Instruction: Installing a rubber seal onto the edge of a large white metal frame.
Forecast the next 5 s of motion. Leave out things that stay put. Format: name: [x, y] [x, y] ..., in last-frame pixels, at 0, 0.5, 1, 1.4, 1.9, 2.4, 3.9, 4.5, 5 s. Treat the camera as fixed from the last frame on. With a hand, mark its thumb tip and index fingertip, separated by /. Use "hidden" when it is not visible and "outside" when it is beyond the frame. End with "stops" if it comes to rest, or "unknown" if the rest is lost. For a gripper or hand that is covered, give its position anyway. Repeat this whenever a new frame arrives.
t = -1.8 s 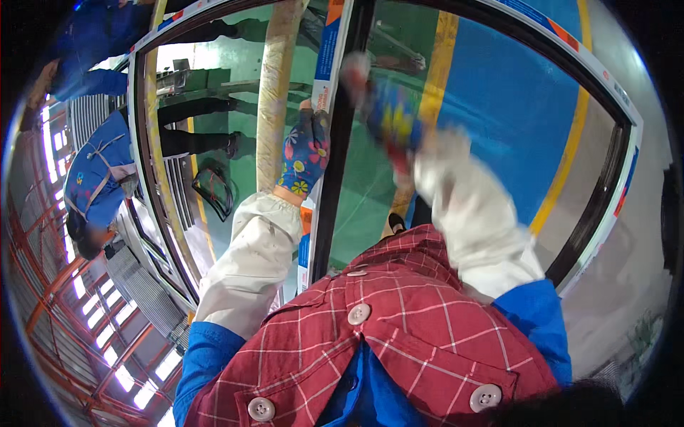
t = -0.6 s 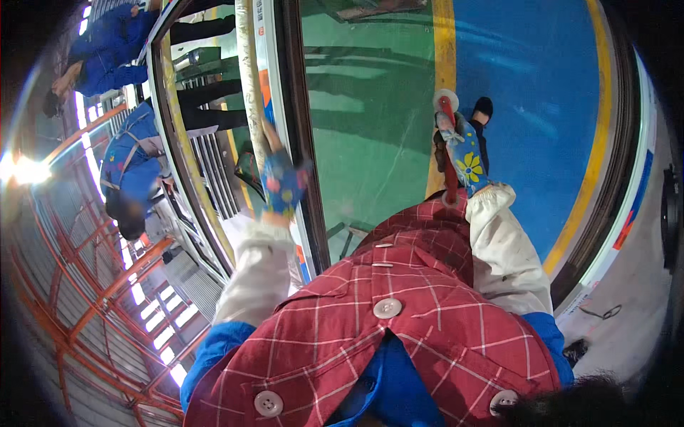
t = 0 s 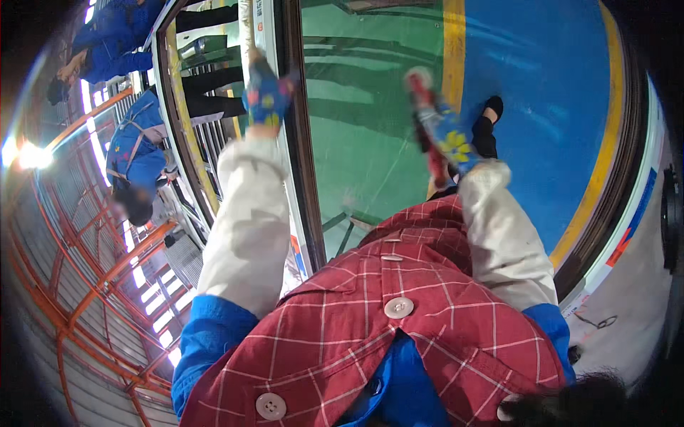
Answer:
red seal roller with white wheel: [429, 126] [385, 167] [412, 121] [439, 46] hidden hidden hidden outside outside
left hand: [296, 73]/[253, 52] [306, 96]/[261, 67] [284, 40]/[255, 44] [284, 1]/[258, 9] [278, 63]/[249, 53] [278, 2]/[248, 3] unknown
right hand: [418, 94]/[418, 110] [365, 147]/[367, 152] [393, 94]/[394, 103] [425, 18]/[421, 28] unknown

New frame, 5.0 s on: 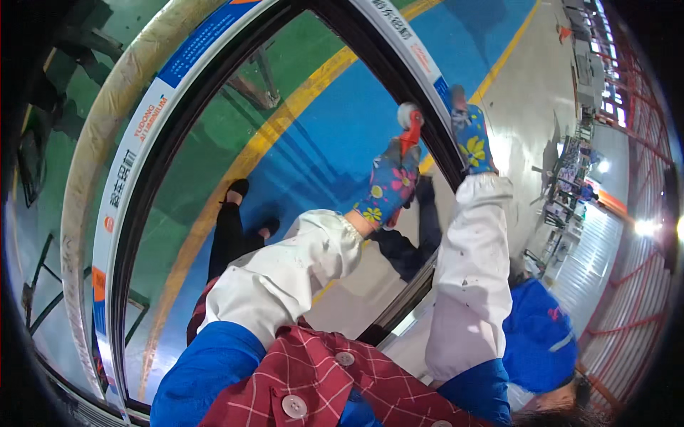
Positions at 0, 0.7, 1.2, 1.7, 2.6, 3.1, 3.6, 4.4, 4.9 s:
red seal roller with white wheel: [401, 162] [416, 174] [419, 176] [447, 231] [435, 229] [390, 302] [430, 236] [366, 326] [380, 306]
left hand: [414, 153]/[407, 150] [429, 173]/[426, 162] [426, 168]/[425, 159] [458, 227]/[454, 219] [373, 231]/[377, 224] [375, 289]/[378, 289] [408, 253]/[406, 256] [366, 326]/[368, 324] [357, 324]/[361, 316]
right hand: [448, 92]/[452, 121] [461, 113]/[464, 113] [494, 201]/[486, 212] [496, 196]/[488, 205] [450, 266]/[434, 256] [451, 273]/[444, 264] [439, 284]/[438, 282] [448, 294]/[433, 290] [418, 320]/[405, 314]

